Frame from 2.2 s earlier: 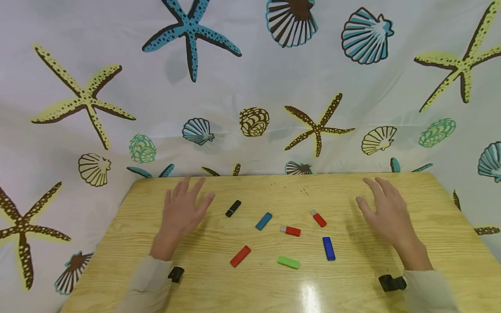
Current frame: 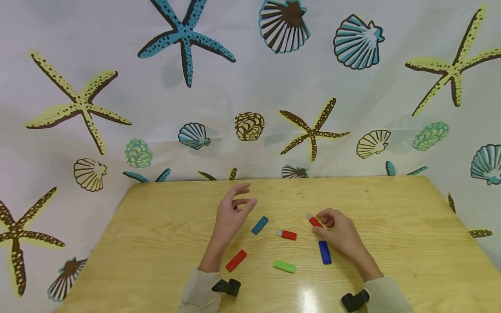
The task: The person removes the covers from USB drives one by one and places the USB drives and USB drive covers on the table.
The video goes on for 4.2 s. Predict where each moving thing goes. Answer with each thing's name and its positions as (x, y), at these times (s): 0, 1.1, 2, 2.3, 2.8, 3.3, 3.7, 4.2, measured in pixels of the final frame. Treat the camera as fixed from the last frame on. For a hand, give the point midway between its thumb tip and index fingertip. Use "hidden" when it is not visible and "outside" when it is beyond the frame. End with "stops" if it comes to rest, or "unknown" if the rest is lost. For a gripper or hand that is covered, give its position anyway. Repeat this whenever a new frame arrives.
red USB drive: (315, 222) (310, 220) (296, 218) (289, 215) (284, 212) stops
clear USB cap: (309, 217) (302, 216) (287, 215) (280, 213) stops
left hand: (241, 188) (253, 198) (263, 205) stops
right hand: (296, 216) (291, 215) (279, 213) (273, 212) stops

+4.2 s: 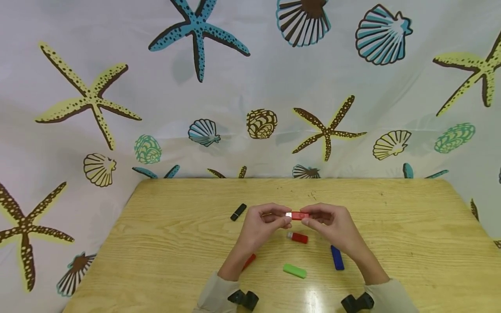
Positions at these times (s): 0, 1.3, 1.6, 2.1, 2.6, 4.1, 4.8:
red USB drive: (297, 216) (316, 206) (313, 204) (310, 201) (307, 194) (299, 192) (299, 193)
clear USB cap: (288, 215) (270, 207) (269, 204) (269, 199) (276, 192) (282, 191) (282, 193)
left hand: (274, 209) (256, 201) (256, 199) (256, 194) (261, 188) (266, 186) (267, 187)
right hand: (284, 211) (300, 201) (298, 200) (295, 197) (292, 190) (284, 187) (284, 189)

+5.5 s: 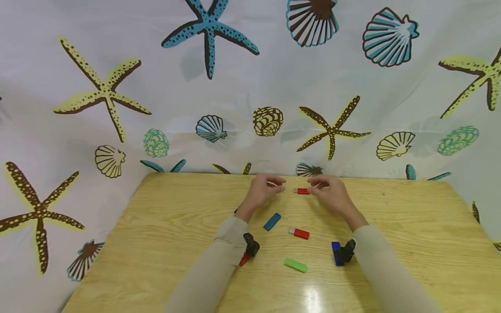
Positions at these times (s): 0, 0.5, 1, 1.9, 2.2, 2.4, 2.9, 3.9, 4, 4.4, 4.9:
left hand: (268, 182) (268, 186) (269, 194) (270, 205) (271, 208) (272, 212) (275, 218) stops
right hand: (290, 182) (291, 184) (294, 194) (293, 209) (292, 215) (290, 218) (286, 224) (284, 226) (284, 226) (285, 225) (286, 221)

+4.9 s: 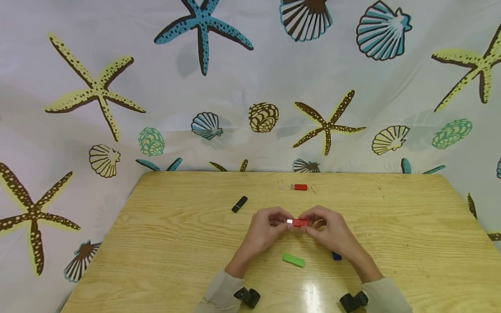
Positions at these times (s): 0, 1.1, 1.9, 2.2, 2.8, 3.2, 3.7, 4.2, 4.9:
red USB drive: (298, 223) (297, 216) (296, 216) (295, 216) (294, 218) (294, 218) (316, 209) (314, 210) (313, 202)
clear USB cap: (289, 222) (287, 215) (286, 215) (285, 215) (283, 217) (283, 217) (268, 207) (274, 207) (274, 200)
left hand: (276, 216) (275, 209) (273, 209) (271, 209) (270, 209) (268, 209) (254, 201) (259, 203) (261, 197)
right hand: (283, 217) (282, 211) (281, 212) (281, 212) (279, 213) (281, 212) (301, 206) (298, 206) (297, 198)

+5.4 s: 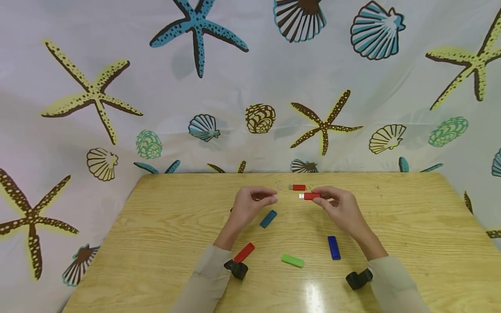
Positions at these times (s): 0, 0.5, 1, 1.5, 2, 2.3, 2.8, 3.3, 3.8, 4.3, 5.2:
red USB drive: (310, 197) (305, 192) (301, 192) (300, 192) (297, 194) stops
left hand: (262, 192) (262, 190) (264, 189) (265, 189) (267, 190) (267, 190) (268, 190) (268, 190) (265, 189) (260, 195) (255, 212)
right hand: (293, 191) (289, 189) (287, 188) (286, 188) (283, 189) (282, 190) (283, 191) (283, 190) (286, 186) (288, 189) (287, 197)

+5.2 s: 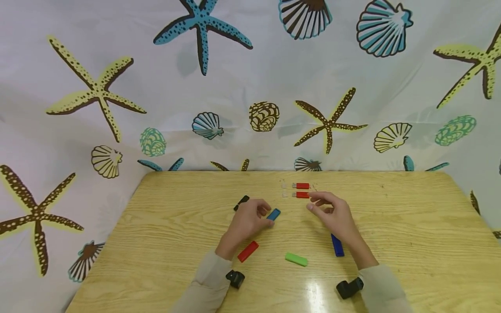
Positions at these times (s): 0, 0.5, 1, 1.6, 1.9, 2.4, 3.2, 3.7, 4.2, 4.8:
light blue USB drive: (274, 215) (275, 217) (280, 215) (289, 214) (292, 215) (293, 215) (293, 218) (293, 217) (294, 218) (308, 209)
light blue USB cap: hidden hidden (272, 217) (279, 216) (282, 217) (282, 214) (282, 216) (282, 216) (282, 216) (268, 206)
left hand: (258, 210) (257, 214) (261, 212) (269, 210) (270, 211) (271, 209) (270, 210) (270, 209) (269, 209) (256, 201)
right hand: (290, 195) (287, 198) (283, 200) (278, 205) (279, 207) (281, 208) (279, 212) (279, 211) (281, 211) (294, 204)

